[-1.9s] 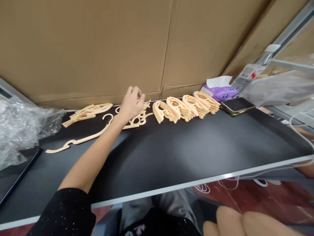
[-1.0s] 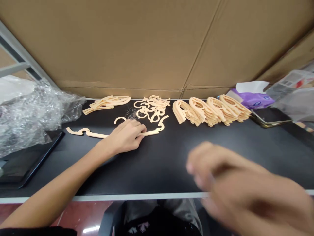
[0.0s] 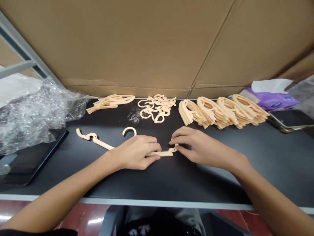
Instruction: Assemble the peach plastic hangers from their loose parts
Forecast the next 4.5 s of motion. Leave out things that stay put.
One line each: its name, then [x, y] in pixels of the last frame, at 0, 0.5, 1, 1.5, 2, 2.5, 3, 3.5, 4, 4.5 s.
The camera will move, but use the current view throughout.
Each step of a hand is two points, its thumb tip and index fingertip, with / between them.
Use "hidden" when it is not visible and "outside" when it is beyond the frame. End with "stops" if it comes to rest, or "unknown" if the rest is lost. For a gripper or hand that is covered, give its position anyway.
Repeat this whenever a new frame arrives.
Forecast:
peach folding hanger: [128, 149] [144, 143] [145, 140] [148, 138] [150, 137] [154, 144] [155, 135] [154, 136] [157, 139] [157, 140]
peach hanger end piece: [86, 136] [100, 133] [108, 127] [130, 136] [117, 136] [111, 148] [111, 148] [111, 149] [112, 149] [109, 150]
left hand: [157, 155]/[157, 155] [163, 159]/[149, 144] [117, 127]/[112, 130] [133, 146]/[133, 132] [124, 136]/[119, 137] [119, 154]/[119, 147] [119, 152]/[113, 151] [115, 150]/[117, 153] [116, 148]/[114, 154] [116, 149]/[112, 153]
right hand: [177, 145]/[168, 147] [163, 162]/[158, 153] [171, 156]/[156, 149] [171, 151]/[158, 144] [174, 149]/[163, 148] [143, 152]/[143, 150] [125, 150]/[126, 151] [119, 151]/[124, 151] stops

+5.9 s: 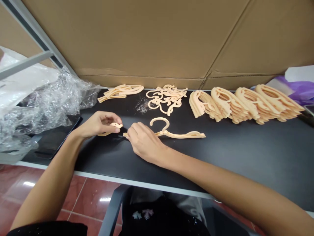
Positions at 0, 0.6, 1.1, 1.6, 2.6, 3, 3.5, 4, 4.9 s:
peach folding hanger: [164, 132] [165, 131] [164, 130] [165, 131] [169, 128] [168, 128] [167, 126] [165, 124] [165, 129]
peach hanger end piece: hidden [111, 133] [117, 122] [121, 120] [123, 132] [123, 133] [124, 132] [125, 131] [124, 118]
right hand: [128, 135]/[130, 139] [129, 135]/[131, 137] [130, 134]/[132, 137] [134, 133]/[134, 138] [137, 133]/[137, 135] [137, 134]/[136, 137] [138, 134]/[136, 137] [136, 133]/[134, 136] [136, 130]/[133, 133]

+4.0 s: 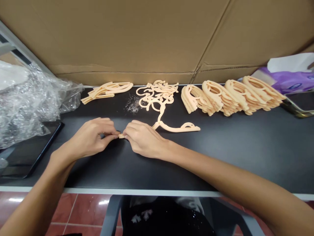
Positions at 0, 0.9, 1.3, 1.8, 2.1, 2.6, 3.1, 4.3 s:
peach folding hanger: [159, 123] [159, 128] [155, 125] [147, 128] [147, 150] [149, 154] [156, 147] [176, 131]
peach hanger end piece: [115, 135] [113, 121] [122, 125] [119, 141] [124, 139] [143, 131] [161, 137] [186, 131]
left hand: [119, 135]/[118, 140] [118, 128]/[116, 123] [121, 133]/[123, 130] [124, 147]/[127, 143] [120, 144]/[126, 146] [131, 140]/[134, 147] [148, 164]/[153, 140] [151, 134]/[163, 122]
right hand: [128, 136]/[126, 139] [127, 133]/[125, 137] [123, 136]/[124, 138] [168, 136]/[165, 137] [181, 147]/[174, 144] [182, 149]/[171, 154] [175, 150]/[166, 143] [181, 143]/[183, 126]

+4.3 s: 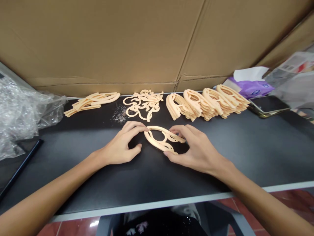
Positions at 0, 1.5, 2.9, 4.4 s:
peach folding hanger: [163, 140] [175, 103] stops
left hand: [139, 144]/[150, 132] [139, 146]/[148, 136] [139, 146]/[148, 139] [96, 112]/[92, 107]
right hand: [168, 151]/[169, 134] [177, 108]/[184, 107] [175, 111]/[181, 119] [153, 132]/[150, 126]

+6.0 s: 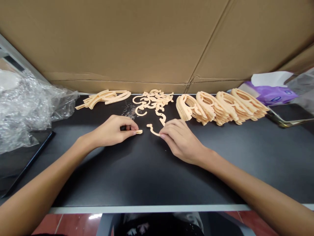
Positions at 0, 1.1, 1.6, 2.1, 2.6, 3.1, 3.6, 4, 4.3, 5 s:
peach hanger hook: [154, 132] [157, 140] [158, 130] [170, 133] [169, 136] [170, 139] [167, 142] [162, 141] [158, 138] [158, 139]
peach hanger arm: [125, 130] [135, 147] [135, 137] [136, 137] [137, 138] [139, 140] [140, 144] [139, 143] [139, 141] [137, 140]
left hand: [139, 132]/[138, 132] [144, 153]/[138, 151] [143, 141]/[140, 141] [149, 141]/[142, 143] [148, 142]/[150, 143] [149, 147]/[152, 148] [149, 149]/[152, 152] [150, 148]/[149, 152] [149, 147]/[148, 151] [152, 147]/[148, 150]
right hand: [162, 136]/[159, 138] [156, 148]/[156, 142] [166, 131]/[165, 135] [162, 138]/[163, 135] [164, 139]/[166, 141] [163, 144]/[167, 147] [162, 149]/[166, 151] [159, 147]/[163, 149] [158, 143]/[161, 146] [157, 144]/[154, 146]

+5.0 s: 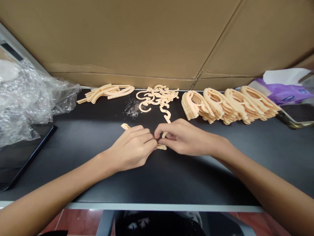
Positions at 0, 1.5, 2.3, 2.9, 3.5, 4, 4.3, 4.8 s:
peach hanger hook: [164, 136] [171, 132] [158, 116] [162, 139] [159, 135] [164, 145] [163, 144] [168, 146]
peach hanger arm: [141, 137] [141, 134] [137, 130] [141, 131] [142, 132] [139, 132] stops
peach hanger arm: [122, 93] [126, 97] [194, 121] [179, 135] [183, 133] stops
left hand: [157, 144]/[152, 147] [155, 140]/[152, 143] [152, 132]/[154, 130] [155, 138]/[158, 137] [156, 139]/[161, 140] [154, 142]/[161, 142] stops
right hand: [163, 141]/[159, 144] [134, 95]/[131, 96] [187, 125]/[182, 123] [177, 135]/[180, 140] [181, 134]/[182, 140] [182, 135]/[179, 139] stops

